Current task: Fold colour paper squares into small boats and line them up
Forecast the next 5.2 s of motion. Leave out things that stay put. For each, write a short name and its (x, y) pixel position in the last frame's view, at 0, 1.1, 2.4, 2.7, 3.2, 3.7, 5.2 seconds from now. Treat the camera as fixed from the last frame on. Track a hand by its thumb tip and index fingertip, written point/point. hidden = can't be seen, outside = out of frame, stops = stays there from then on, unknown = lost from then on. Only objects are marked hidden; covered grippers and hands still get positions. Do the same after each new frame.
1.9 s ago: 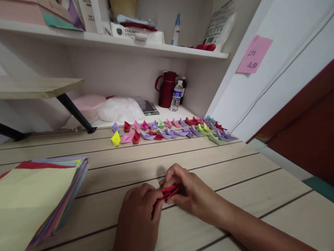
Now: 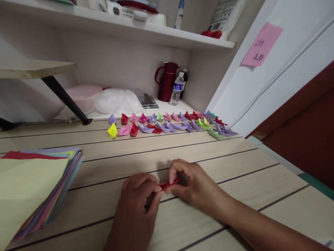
red paper boat: (166, 186) (161, 185) (162, 184) (161, 185) (161, 185) (165, 199) outside
left hand: (157, 190)/(162, 197) (159, 189)/(160, 188) (156, 187)/(158, 189) (157, 187)/(158, 186) (157, 188)/(160, 189) (157, 195)/(159, 207) outside
right hand: (167, 189)/(173, 186) (165, 186)/(160, 171) (164, 187)/(164, 176) (164, 187)/(168, 187) (161, 189)/(160, 180) (165, 197)/(168, 200) outside

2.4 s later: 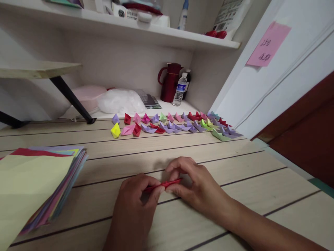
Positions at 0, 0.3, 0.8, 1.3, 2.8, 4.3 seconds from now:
red paper boat: (165, 184) (163, 185) (164, 184) (168, 199) outside hidden
left hand: (159, 187)/(161, 189) (159, 187)/(160, 186) (159, 188)/(163, 189) (160, 195)/(161, 207) outside unknown
right hand: (166, 187)/(167, 176) (166, 186)/(171, 187) (164, 189)/(163, 180) (168, 197)/(170, 200) outside unknown

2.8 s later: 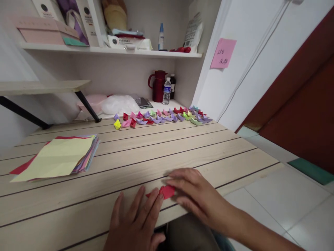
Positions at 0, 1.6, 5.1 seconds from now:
red paper boat: (165, 192) (158, 208) (152, 206)
right hand: (175, 201)/(166, 182) (165, 201)/(173, 211) (164, 233)/(153, 214)

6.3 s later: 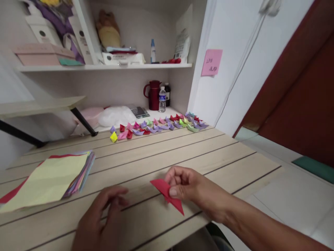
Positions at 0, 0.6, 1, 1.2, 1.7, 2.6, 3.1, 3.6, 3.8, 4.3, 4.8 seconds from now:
red paper boat: (168, 194) (150, 154) (150, 154) (146, 155) (149, 156) (146, 155) (146, 158) (147, 160) stops
right hand: (166, 194)/(166, 186) (148, 155)/(142, 151) (153, 139)/(145, 147) (150, 156)/(146, 149) (149, 148)/(148, 152) (155, 150)/(151, 153) (154, 155)/(154, 157) (156, 156)/(154, 159) (156, 157)/(154, 159) (156, 160)/(152, 161) (155, 162)/(149, 164)

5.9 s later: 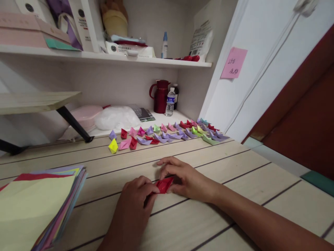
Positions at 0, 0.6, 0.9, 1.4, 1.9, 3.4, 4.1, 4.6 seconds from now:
red paper boat: (163, 185) (162, 186) (160, 187) (159, 185) (161, 186) (159, 184) (157, 179) (165, 157)
left hand: (153, 194)/(161, 194) (152, 195)/(160, 192) (151, 194)/(158, 189) (151, 195)/(158, 189) (149, 195)/(153, 198) (139, 192)/(151, 191) (141, 185)/(150, 173) (133, 178)/(136, 173)
right hand: (172, 189)/(161, 185) (168, 191)/(162, 189) (168, 192)/(162, 190) (170, 184)/(167, 179) (170, 182)/(170, 186) (171, 183)/(170, 183) (171, 173)/(171, 179) (176, 161)/(175, 162)

